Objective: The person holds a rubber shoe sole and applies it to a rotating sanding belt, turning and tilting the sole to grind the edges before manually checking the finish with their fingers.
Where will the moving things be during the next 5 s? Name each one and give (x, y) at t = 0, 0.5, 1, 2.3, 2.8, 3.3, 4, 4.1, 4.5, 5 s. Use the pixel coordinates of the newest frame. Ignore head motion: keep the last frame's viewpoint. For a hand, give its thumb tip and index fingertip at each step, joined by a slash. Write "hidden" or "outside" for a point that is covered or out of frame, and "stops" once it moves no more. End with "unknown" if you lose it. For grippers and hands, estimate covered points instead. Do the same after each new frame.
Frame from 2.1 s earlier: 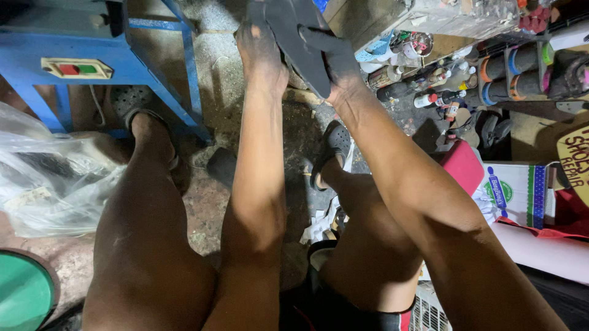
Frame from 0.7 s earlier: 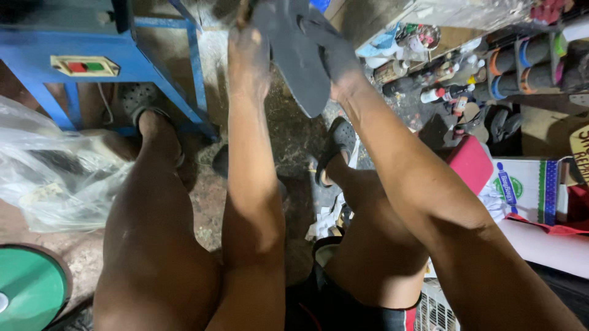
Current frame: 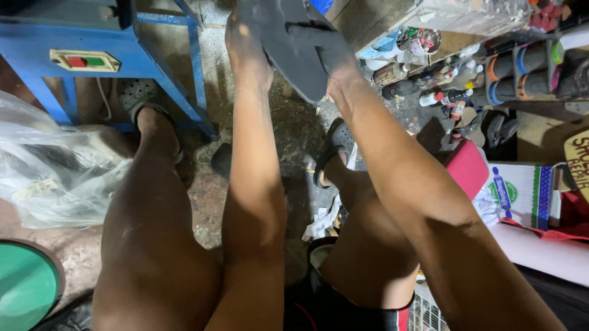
black rubber shoe sole: (294, 41) (300, 34) (300, 39) (303, 52) (297, 49) (310, 50) (295, 53) (294, 53) (297, 47) (303, 51)
left hand: (244, 12)/(247, 3) (258, 0)/outside (258, 13)/(273, 0) (264, 15)/(267, 5) (249, 3)/outside (266, 10)/outside (268, 40)/(260, 22) (266, 32)/(245, 13) outside/(260, 1) (247, 2)/(269, 5)
right hand: (296, 30)/(290, 14) (313, 15)/(307, 0) (313, 33)/(304, 4) (307, 22)/(296, 18) (307, 20)/(297, 8) (316, 19)/(308, 17) (299, 13)/(296, 15) (297, 17)/(291, 15) (300, 14)/(290, 15) (308, 19)/(296, 18)

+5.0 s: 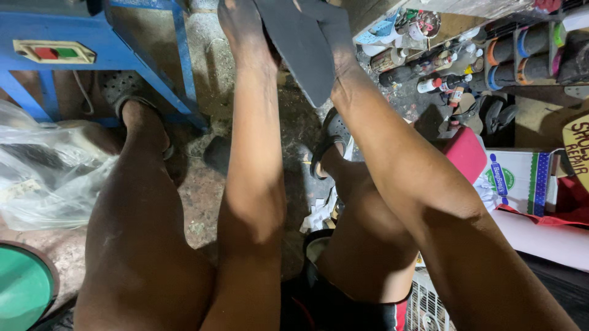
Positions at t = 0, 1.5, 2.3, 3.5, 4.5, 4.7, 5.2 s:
black rubber shoe sole: (296, 39) (299, 42) (286, 43) (292, 55) (298, 43) (298, 54) (286, 46)
left hand: outside outside (261, 31)/(252, 22) (242, 10)/outside (243, 34)/outside (242, 15)/outside (272, 45)/(264, 33)
right hand: (301, 3)/(288, 2) (306, 1)/(291, 5) outside/(289, 2) outside (295, 3)/(284, 2) outside (306, 12)/(304, 12)

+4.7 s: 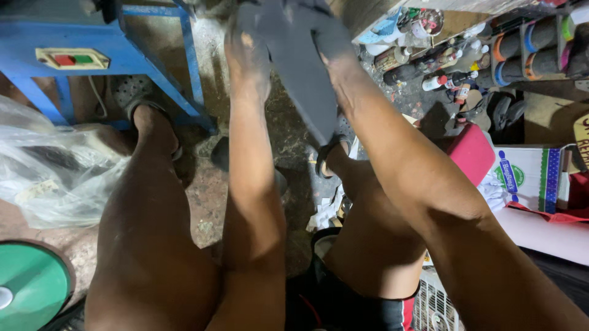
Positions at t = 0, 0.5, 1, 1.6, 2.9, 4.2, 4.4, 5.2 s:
black rubber shoe sole: (300, 60) (289, 52) (300, 44) (304, 31) (303, 45) (300, 57) stops
left hand: (246, 25)/(251, 5) (275, 52)/(267, 41) (270, 28)/(279, 19) (258, 25)/(277, 3) (264, 10)/(275, 2) (263, 29)/(275, 14) (261, 49)/(278, 18) (261, 32)/(257, 12)
right hand: (297, 6)/(287, 1) (307, 20)/(305, 19) (307, 15)/(297, 5) (314, 9)/(297, 1) (304, 13)/(294, 10) (309, 12)/(298, 12) (307, 15)/(295, 10) (296, 19)/(290, 4)

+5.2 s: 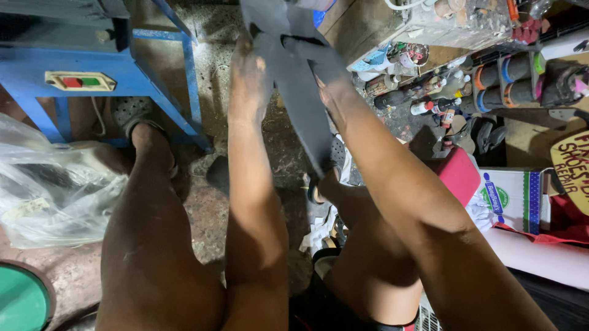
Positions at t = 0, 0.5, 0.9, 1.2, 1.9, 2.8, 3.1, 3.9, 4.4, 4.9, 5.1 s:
black rubber shoe sole: (294, 78) (294, 75) (285, 81) (284, 74) (296, 84) (293, 75) (297, 82) (283, 89) (296, 89) (282, 95) (279, 100)
left hand: (257, 51)/(253, 32) (254, 42)/(249, 23) (256, 46)/(252, 34) (260, 53)/(260, 39) (263, 47)/(260, 38) (251, 43)/(246, 22) (251, 37)/(251, 21) (258, 50)/(270, 40) (263, 44)/(272, 32) (254, 60)/(252, 38) (262, 59)/(260, 36)
right hand: (291, 40)/(286, 26) (292, 38)/(281, 32) (298, 26)/(287, 20) (288, 29)/(282, 23) (298, 36)/(294, 35) (290, 32)/(280, 21) (292, 31)/(280, 27) (291, 34)/(285, 22) (297, 25)/(281, 22) (296, 42)/(295, 22) (296, 37)/(294, 20)

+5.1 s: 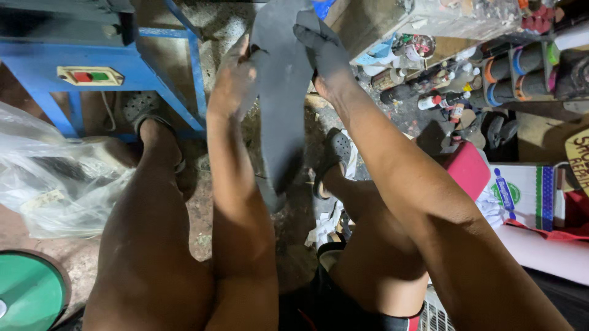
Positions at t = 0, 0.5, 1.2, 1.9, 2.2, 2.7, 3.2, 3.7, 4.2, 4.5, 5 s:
black rubber shoe sole: (283, 94) (295, 88) (265, 87) (233, 75) (240, 83) (262, 110) (262, 159) (274, 151) (238, 139) (187, 143) (203, 125)
left hand: (265, 53)/(264, 32) (260, 41)/(257, 17) (271, 71)/(273, 51) (287, 55)/(266, 27) (285, 70)/(268, 42) (291, 116)/(282, 93) (281, 144)/(274, 126) (270, 156)/(256, 136) (304, 151)/(289, 129) (272, 137)/(250, 116) (241, 121)/(223, 102)
right hand: (299, 32)/(297, 16) (304, 28)/(290, 28) (306, 21)/(294, 18) (301, 24)/(296, 28) (295, 27)/(294, 25) (302, 48)/(299, 49) (324, 97)/(336, 95) (355, 105)/(355, 106) (296, 110)/(303, 77) (318, 87)/(324, 81) (238, 102)/(248, 108)

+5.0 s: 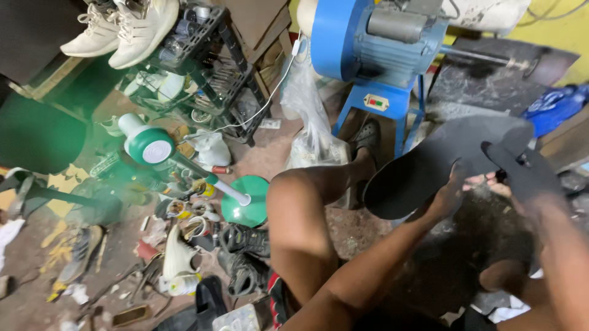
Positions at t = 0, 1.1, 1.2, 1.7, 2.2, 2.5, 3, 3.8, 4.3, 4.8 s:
black rubber shoe sole: (442, 161) (488, 168) (508, 162) (501, 158) (507, 168) (508, 176) (516, 166) (499, 155) (504, 158) (499, 163)
left hand: (463, 178)/(459, 159) (515, 176)/(520, 180) (529, 170)/(534, 175) (551, 157)/(553, 158) (549, 166)/(552, 165) (548, 169)/(552, 168) (547, 174)/(550, 170) (548, 167)/(551, 159) (558, 163)/(563, 156) (547, 174)/(548, 159)
right hand: (496, 148)/(495, 158) (534, 156)/(531, 146) (538, 146)/(537, 144) (571, 124)/(570, 125) (572, 136)/(563, 138) (572, 139)/(572, 131) outside/(576, 129) outside/(570, 135) outside/(574, 139) (584, 134)/(564, 141)

